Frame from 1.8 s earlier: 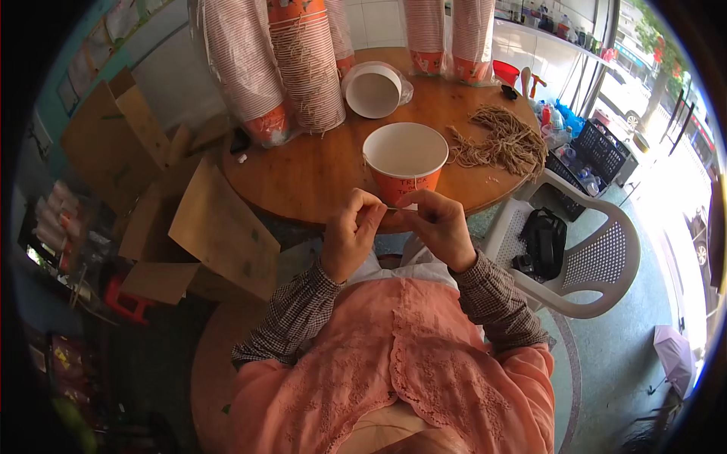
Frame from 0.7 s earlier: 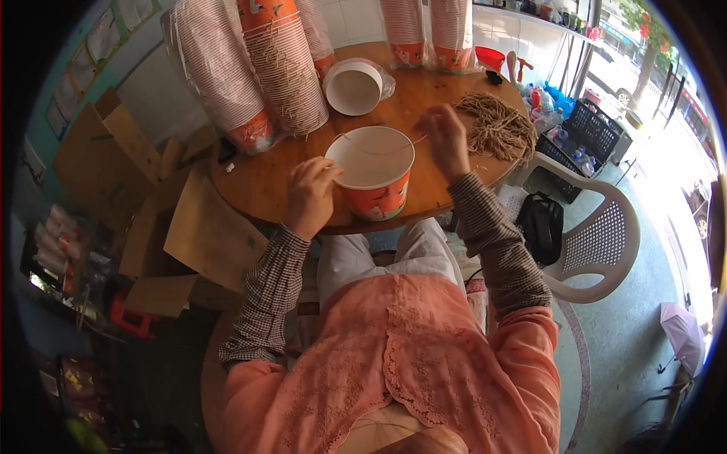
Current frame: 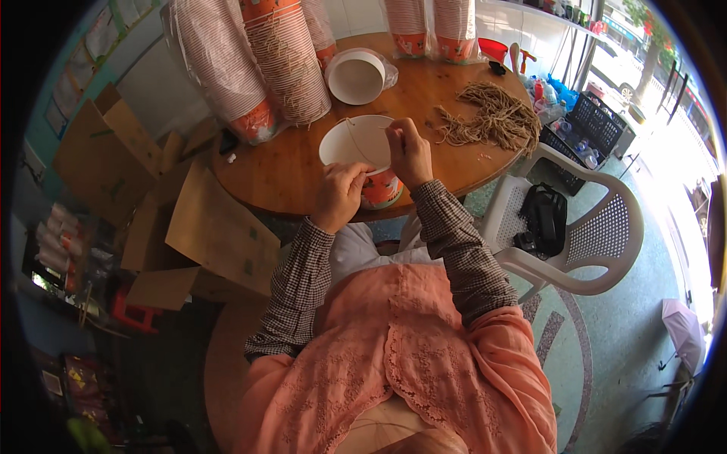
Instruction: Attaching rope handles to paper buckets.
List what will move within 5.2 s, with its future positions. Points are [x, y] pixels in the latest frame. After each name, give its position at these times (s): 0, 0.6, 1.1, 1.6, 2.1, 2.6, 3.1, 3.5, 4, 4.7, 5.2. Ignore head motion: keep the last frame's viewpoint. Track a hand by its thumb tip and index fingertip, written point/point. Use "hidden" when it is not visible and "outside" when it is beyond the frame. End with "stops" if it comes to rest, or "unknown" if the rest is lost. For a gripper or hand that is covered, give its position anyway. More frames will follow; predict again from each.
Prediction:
orange paper bucket: [362, 160] [362, 159] [354, 159] [362, 153] [360, 152] [361, 151] [360, 152] [350, 151] [352, 152] [357, 147] [360, 146]
tan rope strand: [363, 153] [365, 155] [393, 146] [401, 149] [383, 165] [380, 166] [402, 145] [394, 148] [394, 149] [393, 159] [394, 158]
left hand: [365, 171]/[370, 167] [356, 170]/[362, 169] [368, 167]/[375, 153] [368, 163]/[378, 145] [371, 163]/[380, 148] [372, 162]/[380, 150] [373, 161]/[379, 147] [374, 160]/[376, 147] [376, 155]/[376, 145] [390, 155]/[385, 153] [390, 159]/[385, 156]
right hand: [391, 130]/[394, 129] [390, 129]/[393, 129] [415, 132]/[413, 131] [416, 146]/[414, 146] [380, 201]/[380, 194] [379, 204]/[379, 196] [421, 150]/[417, 151] [399, 159]/[394, 159] [402, 160]/[396, 161] [410, 161]/[402, 162] [398, 163]/[396, 162]

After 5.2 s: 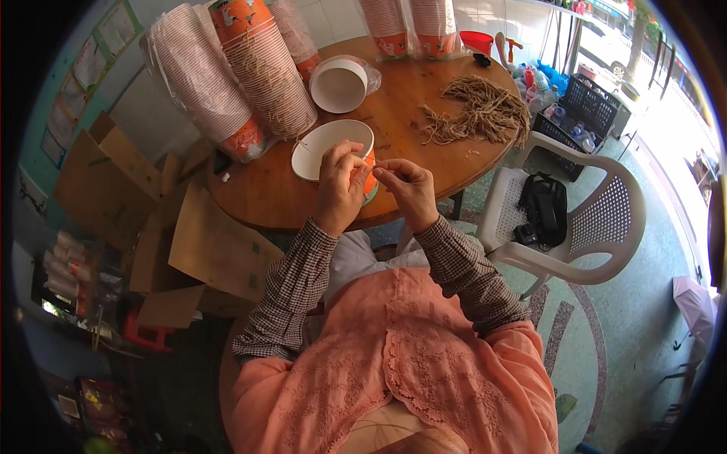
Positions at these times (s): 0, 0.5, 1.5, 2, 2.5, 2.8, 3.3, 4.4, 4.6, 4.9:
tan rope strand: [374, 166] [379, 145] [361, 163] [350, 165] [353, 153] stops
left hand: [370, 167]/[364, 165] [359, 165]/[352, 151] [360, 166]/[358, 157] [361, 171]/[356, 166] [355, 159]/[354, 161] [347, 146]/[347, 146] [356, 156]/[348, 154] [346, 156]/[348, 158] stops
right hand: [379, 170]/[378, 169] [405, 129]/[405, 130] [368, 165]/[371, 160] [354, 138]/[355, 132] [361, 151]/[358, 142] [356, 160]/[353, 150] [356, 150]/[358, 147] [369, 133]/[366, 126] [364, 150]/[362, 141] [364, 146]/[365, 141]

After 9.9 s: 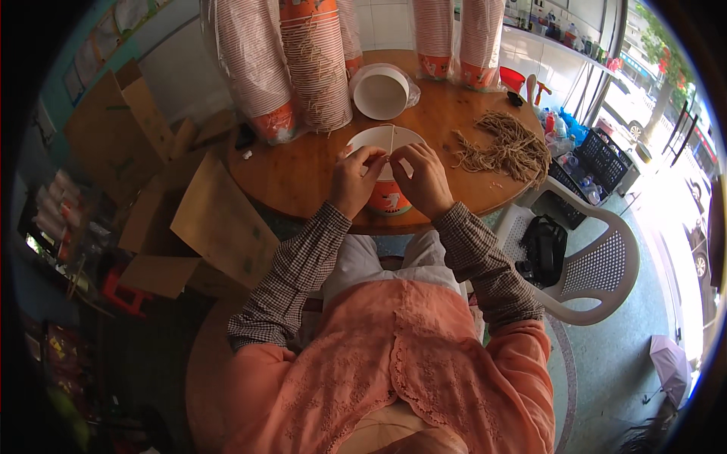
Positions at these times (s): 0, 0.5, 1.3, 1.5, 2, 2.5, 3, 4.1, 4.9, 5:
tan rope strand: [391, 152] [390, 152] [385, 163] [383, 163] [394, 156] [394, 152] [394, 152] [394, 161] [413, 167] [409, 167]
left hand: [386, 157]/[385, 153] [385, 159]/[384, 154] [380, 157]/[386, 157] [380, 150]/[387, 151] [393, 157]/[396, 152] [389, 156]/[392, 153] [384, 157]/[390, 159] [402, 159]/[401, 160] [391, 180]/[385, 178] [388, 180]/[382, 178]

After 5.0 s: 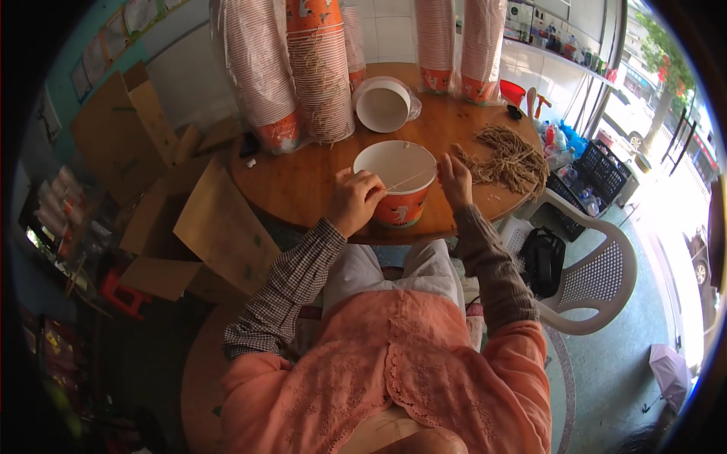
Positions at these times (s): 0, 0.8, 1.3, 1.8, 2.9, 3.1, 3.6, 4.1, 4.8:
orange paper bucket: [395, 183] [394, 137] outside [309, 6] [308, 16] stops
orange paper bucket: [382, 108] [382, 108] [382, 108] [382, 108] [382, 108] [379, 74] [385, 89] [383, 104] [371, 128]
left hand: [386, 191]/[380, 189] [368, 120]/[363, 113] outside [298, 22]/[289, 17] [361, 135]/[353, 128] [364, 130]/[358, 128] [367, 130]/[364, 130] [360, 129]/[355, 125] [348, 150]/[341, 135]
right hand: [440, 160]/[440, 167] [436, 192]/[434, 187] [435, 204]/[434, 200] [434, 206]/[432, 201] [408, 128]/[415, 127] [403, 124]/[410, 125] [407, 124]/[413, 126] [405, 129]/[409, 116] [464, 163]/[468, 166]

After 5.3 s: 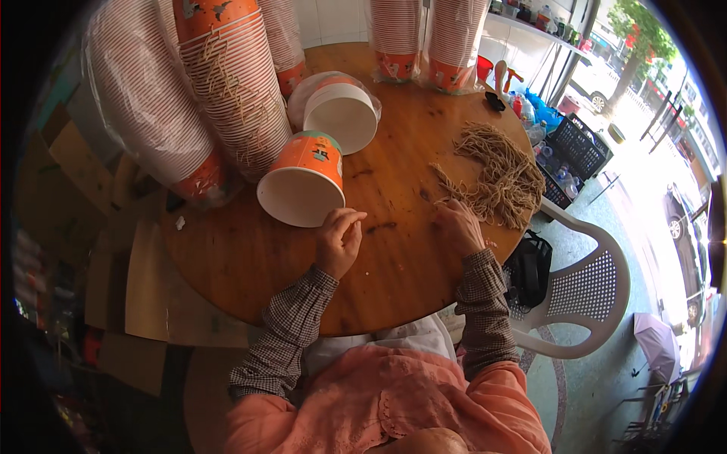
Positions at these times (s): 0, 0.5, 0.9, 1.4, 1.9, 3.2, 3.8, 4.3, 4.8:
orange paper bucket: [303, 180] [303, 180] [303, 180] [303, 180] [303, 180] [310, 169] [325, 166] [333, 165] [326, 166]
tan rope strand: [444, 204] [399, 211] [397, 205] [393, 202] [400, 208] [397, 210] [400, 205] [402, 202] [394, 201]
left hand: [359, 220]/[363, 213] [332, 211]/[337, 224] [334, 213]/[332, 215] [335, 216]/[332, 214] [325, 208]/[316, 201] [328, 208]/[324, 203] [331, 210]/[328, 199] [329, 204]/[327, 191] [334, 207]/[332, 194]
right hand: [439, 219]/[438, 215] [340, 216]/[339, 213] [346, 216]/[347, 211] [347, 216]/[349, 212] [352, 203]/[353, 207] [351, 200]/[348, 198] [357, 193]/[353, 191] [359, 189]/[356, 187] [350, 193]/[349, 191]

